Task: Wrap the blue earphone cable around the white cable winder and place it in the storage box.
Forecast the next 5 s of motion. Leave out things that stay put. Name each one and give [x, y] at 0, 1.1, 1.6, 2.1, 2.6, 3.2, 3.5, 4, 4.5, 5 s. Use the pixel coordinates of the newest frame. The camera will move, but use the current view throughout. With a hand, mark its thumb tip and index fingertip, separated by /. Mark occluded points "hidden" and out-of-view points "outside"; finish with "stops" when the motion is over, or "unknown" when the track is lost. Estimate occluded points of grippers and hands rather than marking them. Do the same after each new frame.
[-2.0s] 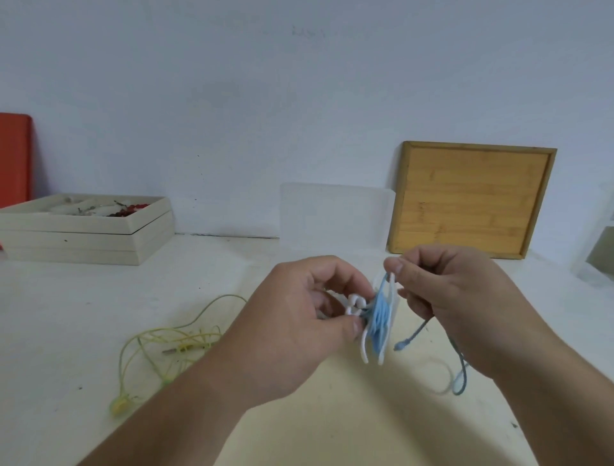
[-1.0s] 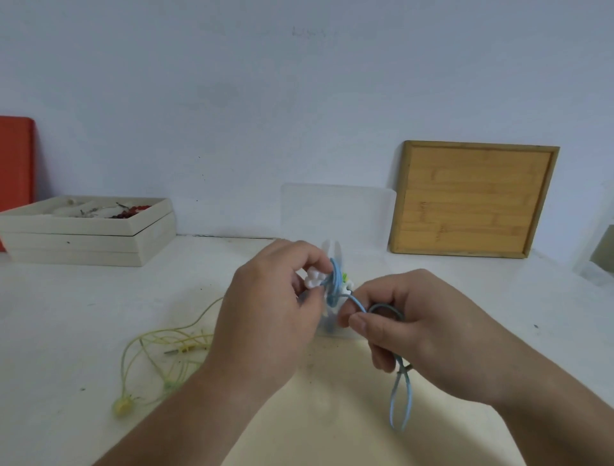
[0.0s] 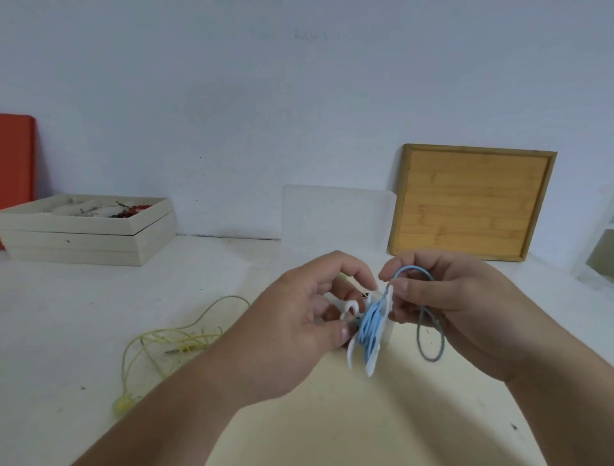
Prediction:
blue earphone cable: [370, 327] [317, 246] [326, 247] [289, 232] [346, 272] [336, 271] [336, 279] [341, 285] [362, 298] [368, 306]
white cable winder: [370, 325] [325, 250] [340, 252] [297, 236] [358, 276] [333, 276] [329, 278] [335, 286] [350, 297] [360, 304]
left hand: [348, 329]/[378, 301] [311, 263]/[326, 228] [320, 272]/[340, 233] [286, 249]/[291, 220] [340, 291]/[359, 257] [318, 274]/[327, 239] [317, 279]/[331, 256] [322, 286]/[329, 261] [342, 303]/[342, 276] [347, 308]/[363, 282]
right hand: [387, 292]/[381, 289] [437, 334]/[383, 327] [346, 307]/[339, 278] [398, 304]/[378, 279] [379, 297]/[348, 247] [335, 313]/[324, 344] [334, 315]/[331, 350] [366, 333]/[368, 379] [355, 368]/[357, 415] [385, 265]/[390, 308]

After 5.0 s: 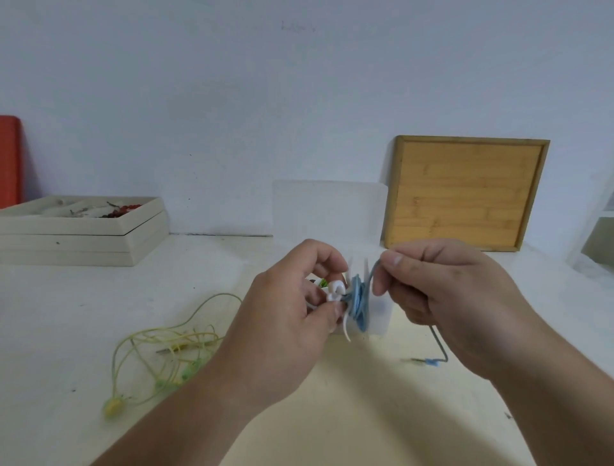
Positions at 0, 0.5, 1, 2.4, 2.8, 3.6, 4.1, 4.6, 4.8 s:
blue earphone cable: [358, 300] [378, 314] [336, 271] [377, 352] [358, 335] [336, 323] [325, 314] [315, 283] [311, 285]
white cable winder: [349, 298] [372, 316] [329, 273] [381, 331] [363, 320] [349, 326] [338, 295] [327, 265] [329, 265]
left hand: [338, 302]/[351, 276] [353, 321]/[364, 288] [323, 275]/[320, 244] [354, 341]/[398, 321] [340, 321]/[387, 301] [353, 324]/[366, 302] [349, 317]/[355, 307] [337, 288]/[324, 276] [341, 289]/[326, 280]
right hand: [374, 258]/[379, 301] [379, 251]/[394, 288] [341, 305]/[340, 346] [361, 304]/[386, 332] [358, 290]/[370, 321] [348, 295]/[339, 314] [332, 324]/[332, 323] [330, 308]/[329, 301] [330, 304]/[330, 296]

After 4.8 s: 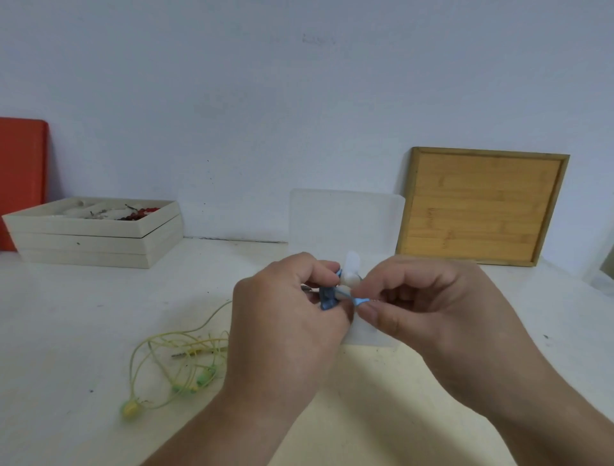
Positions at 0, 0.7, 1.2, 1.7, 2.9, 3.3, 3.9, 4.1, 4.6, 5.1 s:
blue earphone cable: [332, 296] [337, 298] [342, 297] [349, 282] [349, 295] [358, 299] [359, 305] [344, 299] [345, 286] [352, 291]
white cable winder: [349, 277] [348, 278] [347, 287] [362, 284] [357, 289] [365, 293] [367, 300] [356, 294] [363, 275] [365, 276]
left hand: [360, 301]/[346, 292] [359, 298]/[341, 290] [360, 295]/[343, 287] [369, 289]/[356, 275] [341, 280]/[344, 275] [353, 285]/[378, 266] [349, 297]/[381, 269] [337, 284]/[373, 257] [364, 293]/[378, 240] [376, 295]/[396, 251]
right hand: [351, 316]/[353, 309] [354, 316]/[347, 311] [359, 298]/[356, 303] [371, 291]/[368, 292] [367, 307]/[367, 304] [380, 285]/[373, 285] [391, 281]/[388, 293] [378, 287]/[377, 293] [382, 285]/[373, 296] [386, 288]/[388, 302]

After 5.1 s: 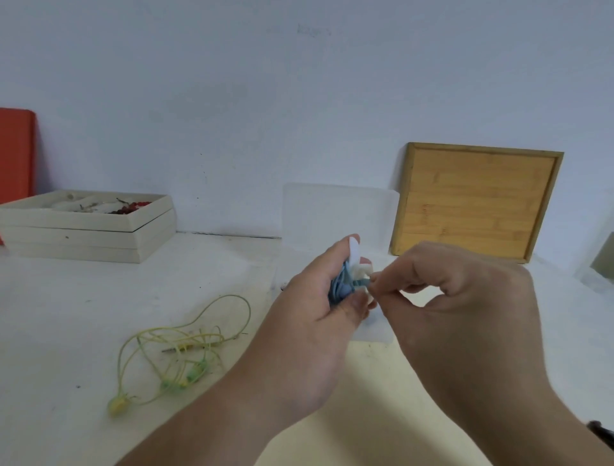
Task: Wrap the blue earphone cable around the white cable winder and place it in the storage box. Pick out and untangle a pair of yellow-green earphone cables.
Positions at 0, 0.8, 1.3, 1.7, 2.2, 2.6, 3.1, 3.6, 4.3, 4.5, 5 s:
blue earphone cable: [343, 285] [343, 278] [347, 280] [344, 283] [346, 290] [343, 285] [347, 291] [293, 273] [366, 284] [382, 286] [372, 288]
white cable winder: [357, 271] [352, 270] [354, 272] [355, 277] [352, 283] [351, 279] [349, 291] [298, 270] [338, 286] [348, 290] [371, 299]
left hand: [368, 290]/[388, 245] [343, 272]/[360, 233] [347, 285]/[363, 239] [348, 292]/[359, 239] [351, 285]/[360, 241] [342, 287]/[354, 240] [337, 296]/[368, 256] [330, 284]/[307, 250] [398, 282]/[352, 285] [371, 284]/[378, 279] [251, 254]/[246, 253]
right hand: [378, 283]/[380, 297] [377, 263]/[381, 263] [368, 272]/[357, 283] [363, 281]/[358, 294] [363, 282]/[351, 292] [363, 286]/[346, 282] [360, 303]/[355, 303] [412, 275]/[413, 277] [432, 279]/[423, 276] [420, 285]/[410, 279] [381, 293]/[382, 298]

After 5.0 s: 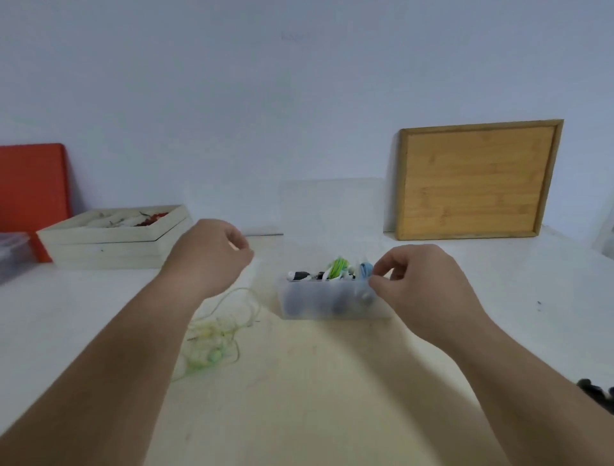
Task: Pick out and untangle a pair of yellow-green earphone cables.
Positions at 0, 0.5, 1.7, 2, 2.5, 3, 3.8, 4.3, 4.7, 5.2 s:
yellow-green earphones: [213, 342] [248, 359] [299, 348] [291, 351] [314, 341] [364, 253] [335, 273] [355, 264] [359, 256] [332, 281]
left hand: [254, 250]/[250, 250] [292, 325]/[284, 326] [337, 298]/[329, 321] [305, 307]/[312, 280] [301, 264]/[313, 281] [274, 263]/[280, 280] [322, 301]/[318, 285] [288, 272]/[305, 261] [273, 278]/[278, 280] [274, 246]/[284, 238]
right hand: [373, 276]/[373, 280] [305, 315]/[303, 297] [316, 291]/[315, 255] [408, 202]/[400, 244] [383, 237]/[386, 225] [511, 197]/[511, 211] [340, 256]/[345, 282] [409, 218]/[402, 241] [410, 227]/[408, 248] [355, 291]/[368, 299]

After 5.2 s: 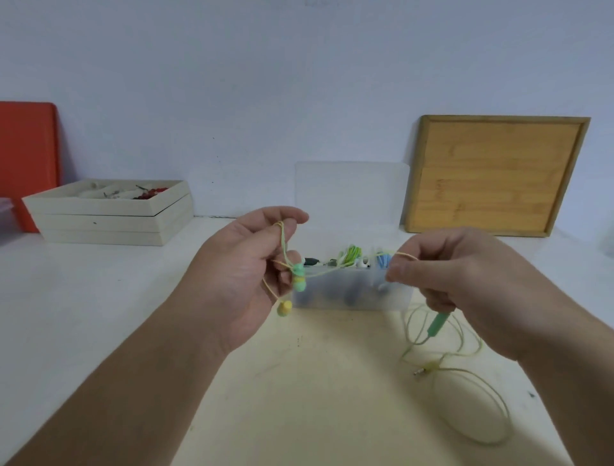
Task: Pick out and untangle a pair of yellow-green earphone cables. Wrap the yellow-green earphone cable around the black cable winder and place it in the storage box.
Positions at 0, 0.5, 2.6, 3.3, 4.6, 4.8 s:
yellow-green earphones: [360, 267] [358, 257] [480, 298] [394, 360] [403, 370] [406, 373]
black cable winder: hidden hidden outside [341, 253] [368, 267] [368, 273]
left hand: [296, 226]/[309, 217] [304, 225]/[299, 225] outside [319, 248]/[339, 244] [380, 276]/[370, 242] [373, 284]/[374, 257]
right hand: [386, 279]/[396, 289] [379, 259]/[439, 281] [483, 231]/[474, 241] [363, 291]/[380, 317] [380, 260]/[386, 281] [376, 264]/[384, 290]

